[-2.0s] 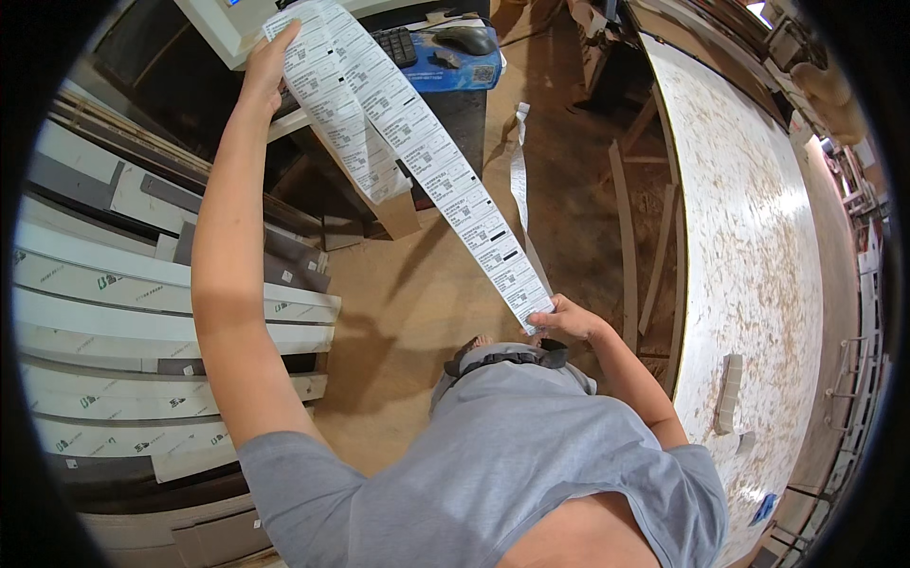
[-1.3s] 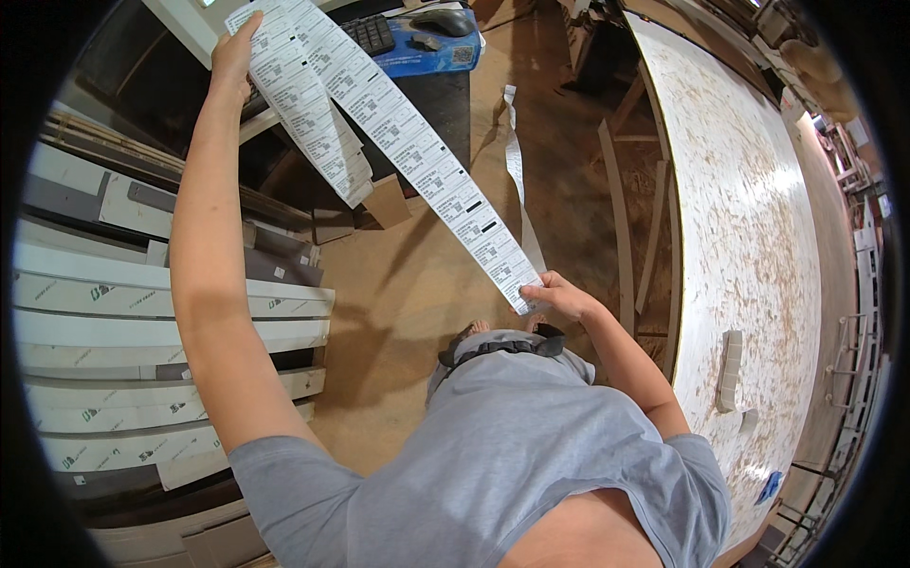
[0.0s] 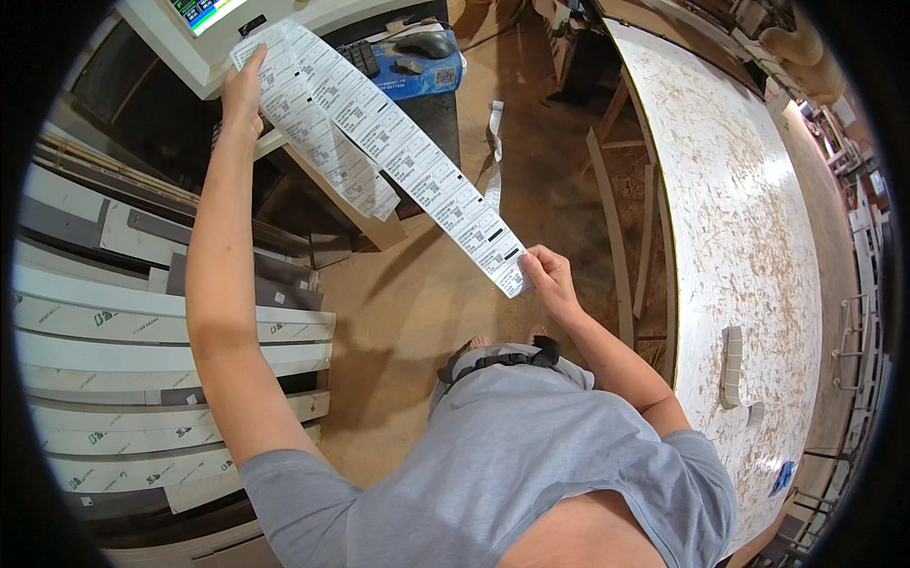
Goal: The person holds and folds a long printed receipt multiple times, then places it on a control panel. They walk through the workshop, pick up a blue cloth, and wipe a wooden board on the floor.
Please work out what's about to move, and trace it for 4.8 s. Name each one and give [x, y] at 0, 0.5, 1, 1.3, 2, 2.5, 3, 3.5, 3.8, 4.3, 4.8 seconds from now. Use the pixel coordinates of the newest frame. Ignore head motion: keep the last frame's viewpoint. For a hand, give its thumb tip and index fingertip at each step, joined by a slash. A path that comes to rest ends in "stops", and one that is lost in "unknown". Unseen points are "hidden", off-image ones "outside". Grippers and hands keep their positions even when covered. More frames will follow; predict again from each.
long white printed label strip: [377, 125] [366, 127] [332, 123] [415, 164] [492, 244] [290, 219] [339, 172] [352, 143] [345, 142] [353, 145] [354, 144]
left hand: [262, 46]/[265, 49] [258, 64]/[262, 61] [228, 111]/[239, 103] [412, 149]/[416, 145] [482, 230]/[478, 233] [150, 100]/[168, 83] [201, 104]/[221, 97] [222, 78]/[238, 78] [232, 72]/[246, 75] [242, 66]/[255, 70] [247, 64]/[261, 67]
right hand: [523, 257]/[518, 266] [537, 247]/[533, 258] [593, 223]/[585, 231] [608, 184]/[594, 186] [504, 248]/[499, 230] [484, 286]/[479, 281] [520, 270]/[513, 273] [529, 274]/[522, 275] [528, 280]/[520, 280] stops

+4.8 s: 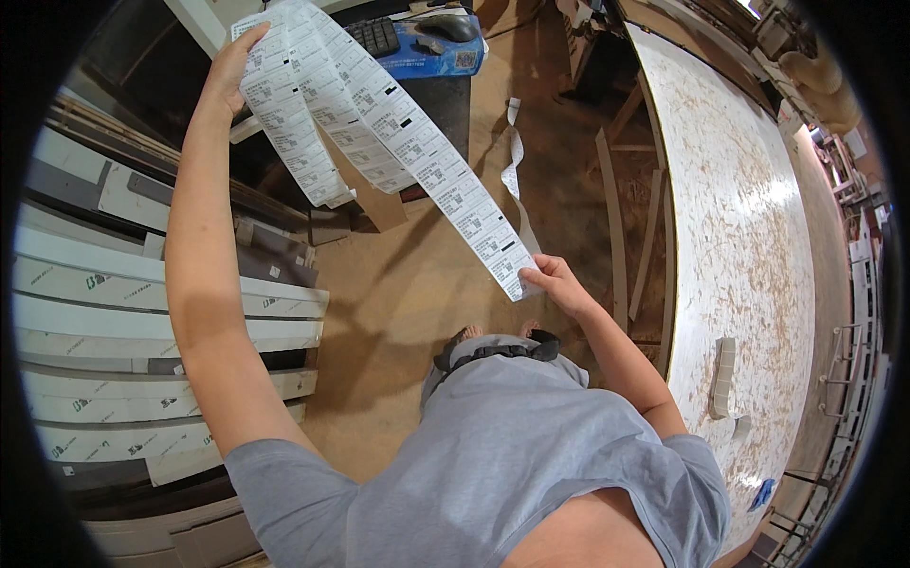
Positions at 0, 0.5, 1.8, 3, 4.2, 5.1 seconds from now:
long white printed label strip: [363, 114] [367, 114] [360, 144] [322, 155] [343, 119] [360, 103]
left hand: [264, 25]/[277, 31] [273, 28]/[284, 35] [352, 127]/[354, 119] [201, 46]/[224, 34] [212, 46]/[226, 45] [255, 12]/[271, 17]
right hand: [523, 272]/[515, 271] [527, 253]/[523, 258] [594, 194]/[582, 198] [496, 283]/[499, 275] [536, 272]/[529, 272] [502, 272]/[495, 269]

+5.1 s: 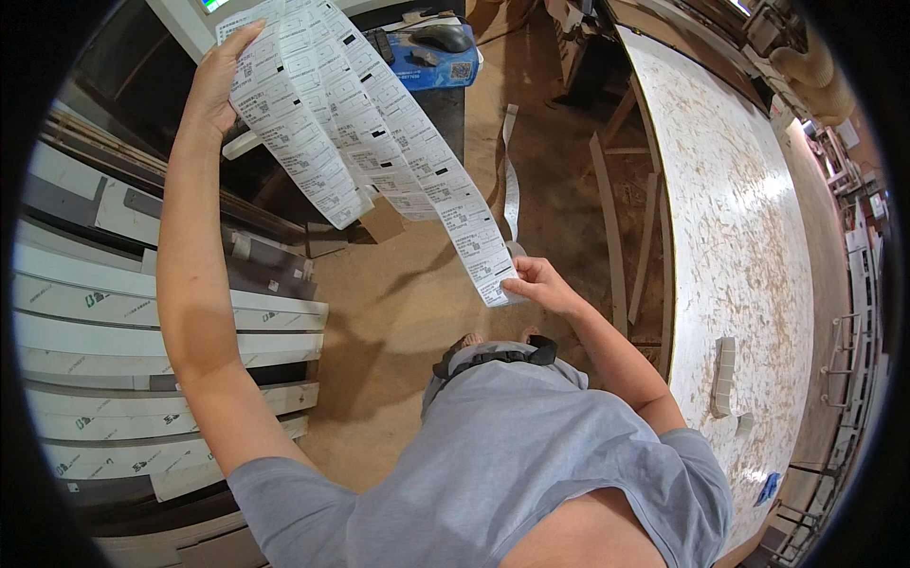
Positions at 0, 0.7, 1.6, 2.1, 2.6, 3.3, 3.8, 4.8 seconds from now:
long white printed label strip: [363, 121] [359, 130] [389, 175] [518, 232] [407, 214] [161, 232] [245, 211] [338, 148]
left hand: [253, 28]/[270, 32] [242, 68]/[255, 64] [373, 156]/[375, 151] [506, 199]/[509, 187] [290, 135]/[327, 93] unknown
right hand: [506, 283]/[498, 280] [542, 242]/[538, 252] [606, 185]/[597, 188] [556, 194]/[538, 197] [478, 244]/[474, 208] [423, 148]/[432, 95] [495, 241]/[486, 239] [516, 265]/[508, 267]

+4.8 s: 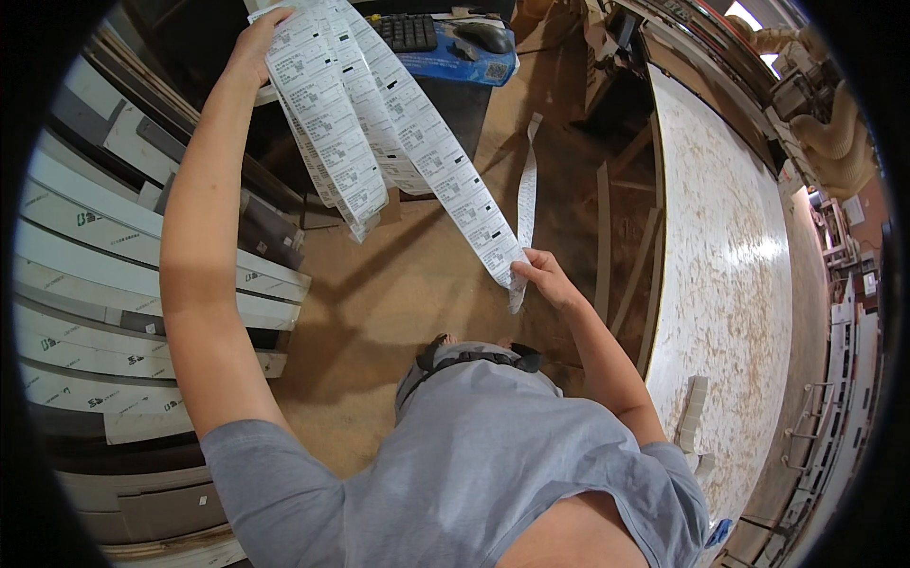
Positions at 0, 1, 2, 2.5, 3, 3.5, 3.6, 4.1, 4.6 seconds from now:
long white printed label strip: [370, 114] [377, 112] [381, 102] [369, 127] [364, 158] [566, 254] [583, 262] [519, 235] [497, 223]
left hand: [288, 12]/[297, 18] [293, 13]/[300, 21] [288, 25]/[297, 27] [261, 58]/[272, 56] [326, 136]/[330, 118] [544, 247]/[554, 237] [554, 263]/[567, 252] [496, 222]/[503, 217] [464, 192]/[473, 176]
right hand: [513, 265]/[505, 266] [506, 262]/[500, 260] [535, 239]/[528, 246] [558, 225]/[552, 234] [632, 202]/[624, 211] [698, 262]/[667, 260] [718, 266]/[679, 264] [574, 197]/[553, 187] [524, 229]/[518, 222]

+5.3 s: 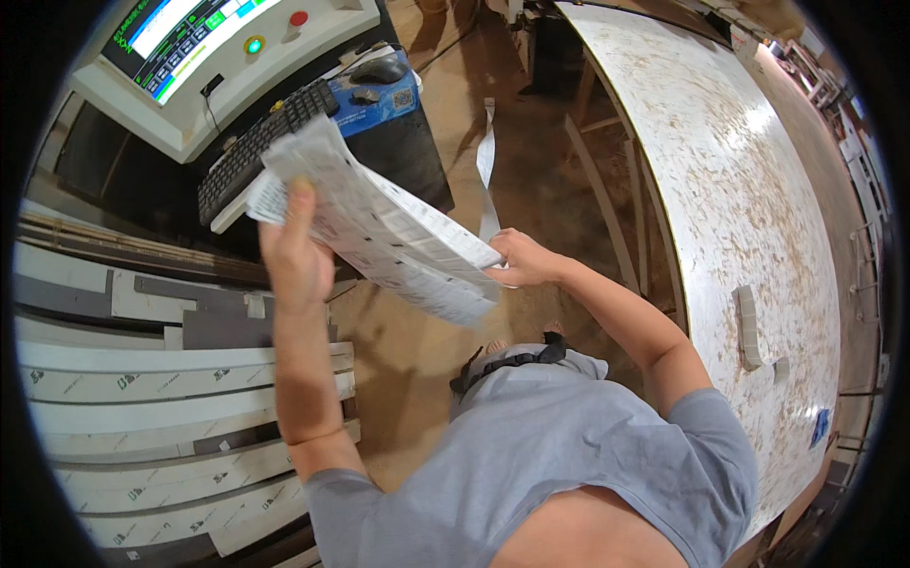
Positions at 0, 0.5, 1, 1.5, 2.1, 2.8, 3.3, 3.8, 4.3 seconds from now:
long white printed label strip: [384, 227] [273, 213] [274, 200] [283, 195] [287, 191] [284, 196] [281, 213] stops
left hand: [296, 186]/[294, 158] [120, 163]/[130, 153] [138, 145]/[146, 143] [152, 136]/[159, 136] [155, 135]/[163, 137] [149, 140]/[151, 145] [132, 166]/[135, 174] [127, 176]/[128, 182] [125, 183]/[127, 190]
right hand: [488, 273]/[484, 261] [508, 285]/[509, 286] [508, 291]/[504, 291] [512, 287]/[507, 289] [514, 284]/[506, 281] [522, 288]/[505, 280] [527, 294]/[512, 290] stops

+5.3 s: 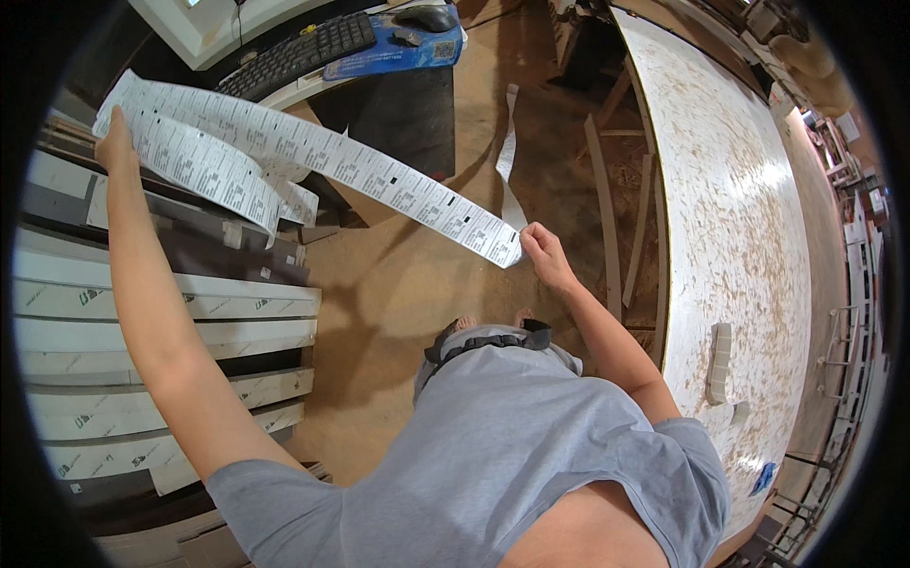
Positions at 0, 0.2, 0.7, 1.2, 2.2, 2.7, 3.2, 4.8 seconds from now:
long white printed label strip: [263, 153] [272, 161] [277, 190] [314, 186] [429, 243] [196, 299] [181, 213] [274, 53]
left hand: [120, 108]/[119, 119] [122, 132]/[125, 148] [130, 215]/[139, 216] [289, 159]/[282, 162] [402, 236]/[394, 219] unknown
right hand: [522, 235]/[523, 244] [539, 220]/[539, 230] [582, 194]/[577, 202] [582, 150]/[574, 153] [455, 237]/[445, 216] [413, 210]/[408, 199] [456, 276]/[446, 276] [454, 132]/[452, 142]

